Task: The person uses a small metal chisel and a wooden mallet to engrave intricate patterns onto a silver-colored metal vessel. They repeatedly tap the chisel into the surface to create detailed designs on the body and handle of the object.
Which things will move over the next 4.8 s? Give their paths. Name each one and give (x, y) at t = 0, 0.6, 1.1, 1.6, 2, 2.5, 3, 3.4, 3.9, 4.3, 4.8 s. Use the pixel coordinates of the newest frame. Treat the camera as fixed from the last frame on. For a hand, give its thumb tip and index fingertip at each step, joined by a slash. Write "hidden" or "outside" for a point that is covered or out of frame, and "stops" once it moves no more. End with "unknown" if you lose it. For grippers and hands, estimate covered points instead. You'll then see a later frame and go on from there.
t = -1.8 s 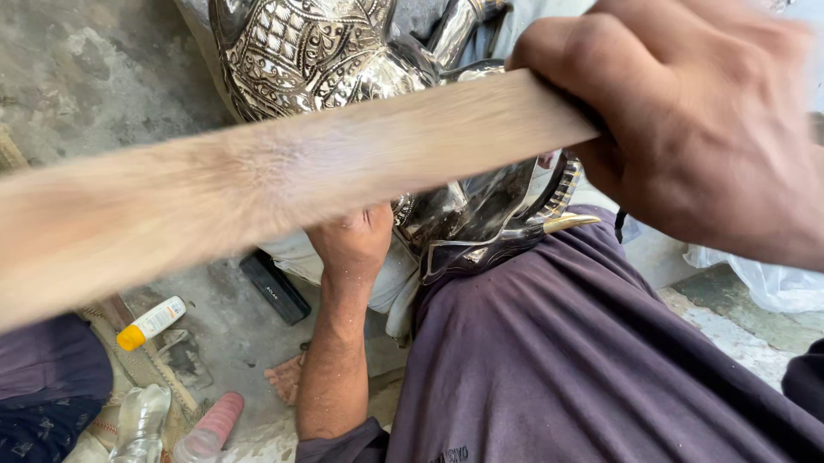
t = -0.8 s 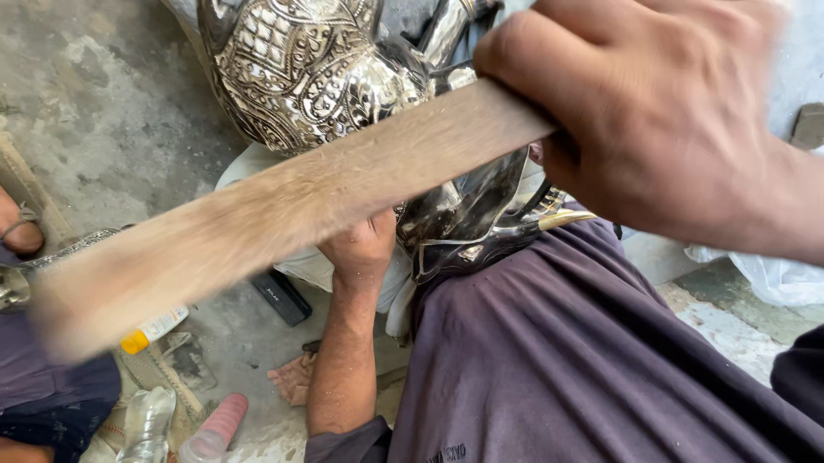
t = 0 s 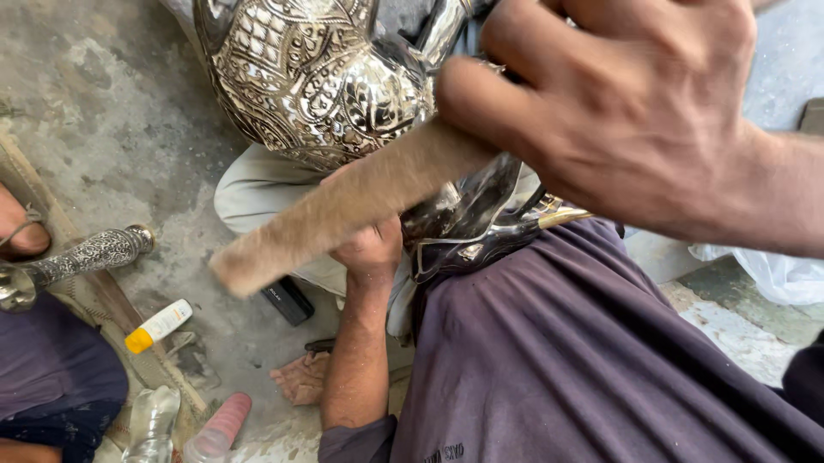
wooden mallet stick: (412, 167) (417, 203) (357, 183) (433, 143) (438, 147) (377, 144) (430, 199) (394, 233) (434, 204) (391, 231) (421, 209)
left hand: (406, 188)/(372, 156) (397, 174)/(391, 179) (399, 186)/(380, 160) (386, 171)/(374, 145) (389, 177)/(379, 157) (388, 178)/(377, 161) (397, 190)/(389, 167) (410, 181)/(401, 163) (410, 186)/(399, 170) stops
right hand: (460, 117)/(495, 90) (451, 126)/(484, 105) (499, 90)/(520, 61) (521, 67)/(537, 41) (514, 75)/(540, 52) (519, 88)/(547, 54) (525, 92)/(541, 64) (516, 105)/(522, 75) (512, 116)/(523, 69) (529, 122)/(536, 83) (512, 128)/(530, 103)

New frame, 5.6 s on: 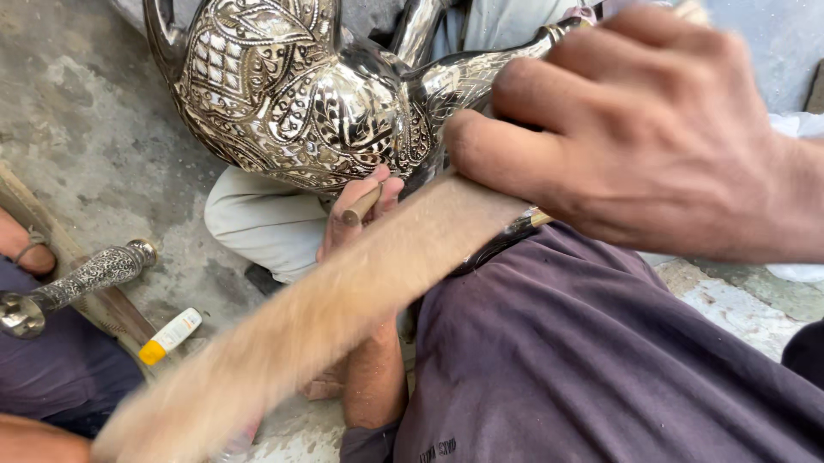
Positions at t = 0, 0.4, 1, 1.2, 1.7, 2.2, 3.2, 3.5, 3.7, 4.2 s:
wooden mallet stick: (380, 264) outside outside outside outside outside outside outside outside outside
small metal chisel: (364, 203) (229, 296) (262, 100) (282, 75) (268, 44) (259, 57) (277, 62) (270, 62) (273, 59) (268, 44)
left hand: (396, 193)/(387, 175) (239, 278)/(225, 278) (299, 91)/(258, 83) (314, 64)/(271, 53) (309, 48)/(268, 36) (307, 56)/(279, 78) (306, 48)/(280, 79) (304, 50)/(272, 59) (310, 52)/(269, 50) (310, 51)/(279, 66)
right hand: (497, 146)/(498, 125) (644, 47)/(686, 0) (662, 17)/outside outside outside outside outside outside outside outside

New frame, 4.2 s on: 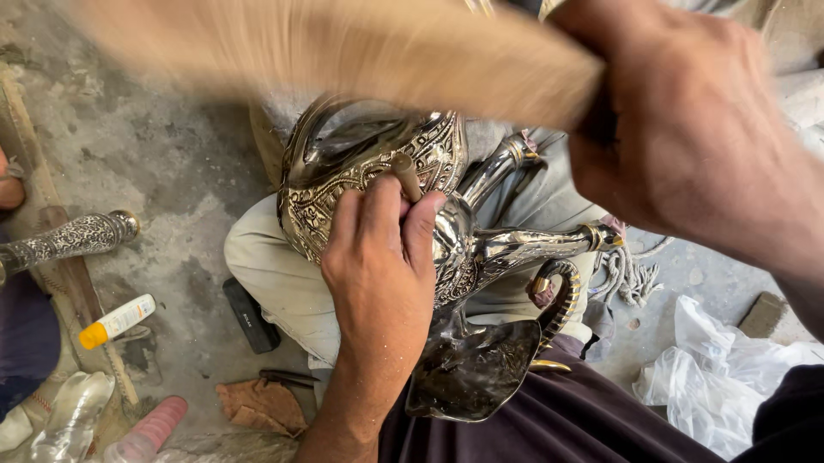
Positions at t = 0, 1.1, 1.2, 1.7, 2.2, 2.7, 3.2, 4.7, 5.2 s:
wooden mallet stick: (380, 49) (438, 119) (422, 102) (412, 63) (467, 128) (531, 123) (463, 64) (523, 110) (484, 113)
small metal chisel: (408, 179) (411, 188) (409, 183) (410, 188) (424, 200) (431, 186) (431, 191) (439, 188) (458, 186)
left hand: (439, 198)/(408, 196) (444, 207)/(407, 199) (444, 207)/(406, 190) (440, 208)/(403, 209) (440, 209)/(417, 200) (458, 209)/(427, 208) (460, 207)/(433, 199) (475, 208)/(435, 206) (486, 214)/(446, 205)
right hand: (587, 111)/(558, 40) (595, 108)/(552, 51) (591, 92)/(561, 50) (588, 117)/(564, 68) (595, 132)/(573, 89) (615, 118)/(603, 94) (604, 144)/(586, 92) (628, 167)/(639, 191) (600, 166)/(621, 177)

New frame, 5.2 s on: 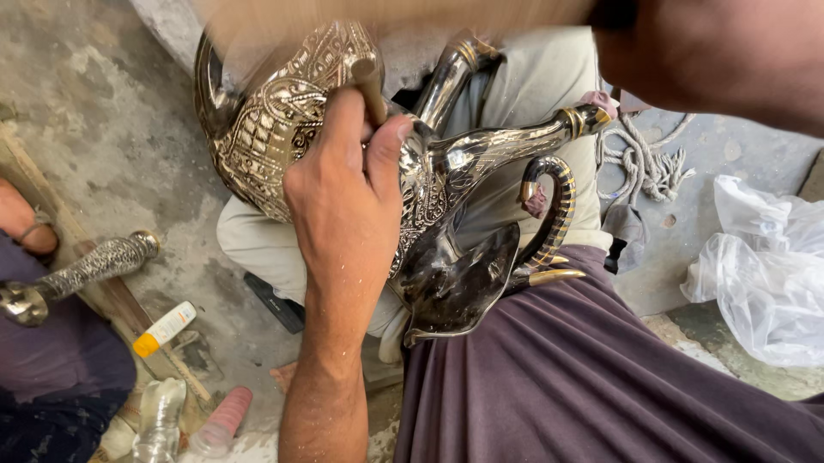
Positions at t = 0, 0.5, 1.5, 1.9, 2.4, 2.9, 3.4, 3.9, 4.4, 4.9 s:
wooden mallet stick: (418, 15) (531, 0) (594, 24) (612, 38) (524, 62) (532, 20) (662, 86) (530, 76) (644, 111) (587, 95)
small metal chisel: (371, 93) (369, 101) (393, 95) (405, 93) (420, 121) (424, 108) (444, 94) (451, 124) (466, 113) (472, 127)
left hand: (407, 114)/(373, 120) (413, 114)/(378, 127) (424, 120)/(385, 111) (434, 125)/(395, 110) (444, 143)/(409, 122) (458, 136)/(418, 114) (469, 140)/(428, 108) (473, 149)/(437, 116) (471, 153)/(448, 115) (468, 161)/(452, 124)
right hand: (567, 32)/(598, 39) (617, 26)/(626, 37) (588, 71)/(590, 49) (592, 74)/(600, 52) (637, 104)/(624, 50) (639, 121)/(641, 71) (623, 117)/(631, 106) (634, 112)/(632, 81) (601, 140)/(621, 114) (610, 134)/(617, 110)

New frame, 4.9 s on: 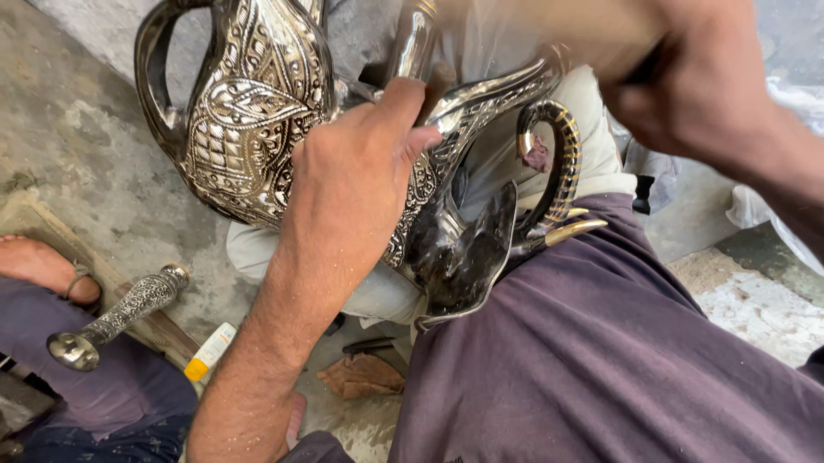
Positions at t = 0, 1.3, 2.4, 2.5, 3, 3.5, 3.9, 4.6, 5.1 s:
wooden mallet stick: (566, 28) (541, 65) (659, 67) (532, 89) (569, 68) (665, 73) (557, 73) (558, 80) (664, 85)
small metal chisel: (433, 96) (450, 114) (444, 124) (444, 133) (433, 120) (442, 117) (439, 117) (420, 132) (415, 126)
left hand: (438, 134)/(410, 99) (442, 147)/(431, 114) (443, 160)/(426, 126) (442, 160)/(430, 122) (434, 146)/(423, 114) (427, 145)/(432, 109) (422, 139)/(430, 105) (426, 149)/(407, 137) (415, 153)/(405, 139)
right hand: (602, 66)/(604, 36) (592, 156)/(635, 100) (585, 146)/(634, 100) (603, 128)/(623, 100) (620, 100)/(646, 75) (620, 100)/(627, 87) (632, 85)/(640, 70) (613, 95)/(632, 65) (589, 98)/(606, 95)

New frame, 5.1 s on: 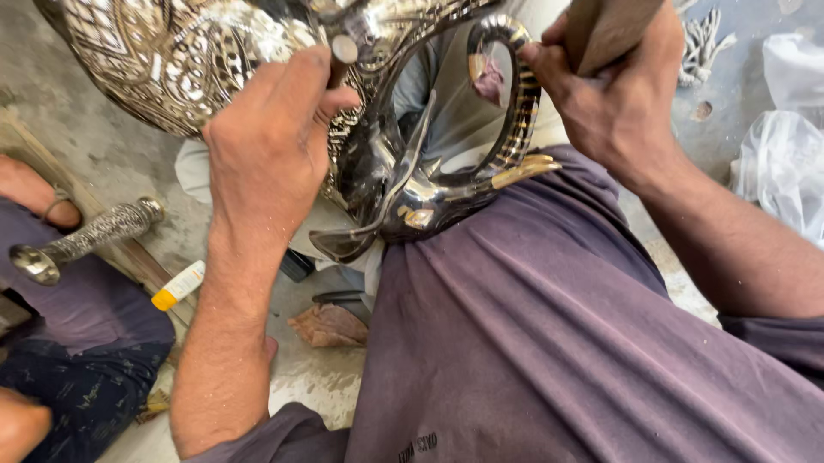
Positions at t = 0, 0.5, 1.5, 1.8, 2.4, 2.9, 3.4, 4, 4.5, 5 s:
wooden mallet stick: (612, 31) (600, 34) (480, 30) outside (441, 26) (681, 16) (627, 22) outside outside outside
small metal chisel: (340, 60) (333, 61) (315, 92) (308, 76) (290, 92) (305, 93) (308, 89) (193, 267) (225, 182) (232, 105)
left hand: (343, 94)/(327, 74) (340, 96)/(324, 72) (333, 95)/(309, 78) (326, 99)/(298, 80) (314, 109)/(286, 89) (328, 119)/(292, 81) (327, 111)/(293, 75) (191, 256)/(183, 254) (261, 169)/(224, 165) (269, 121)/(213, 77)
right hand: (535, 44)/(552, 42) (585, 55)/(608, 21) (625, 25)/(624, 10) (621, 26)/(627, 5) (590, 7)/outside (608, 26)/(624, 45) (660, 44)/outside (594, 78)/(630, 48) (547, 79)/(579, 5) outside

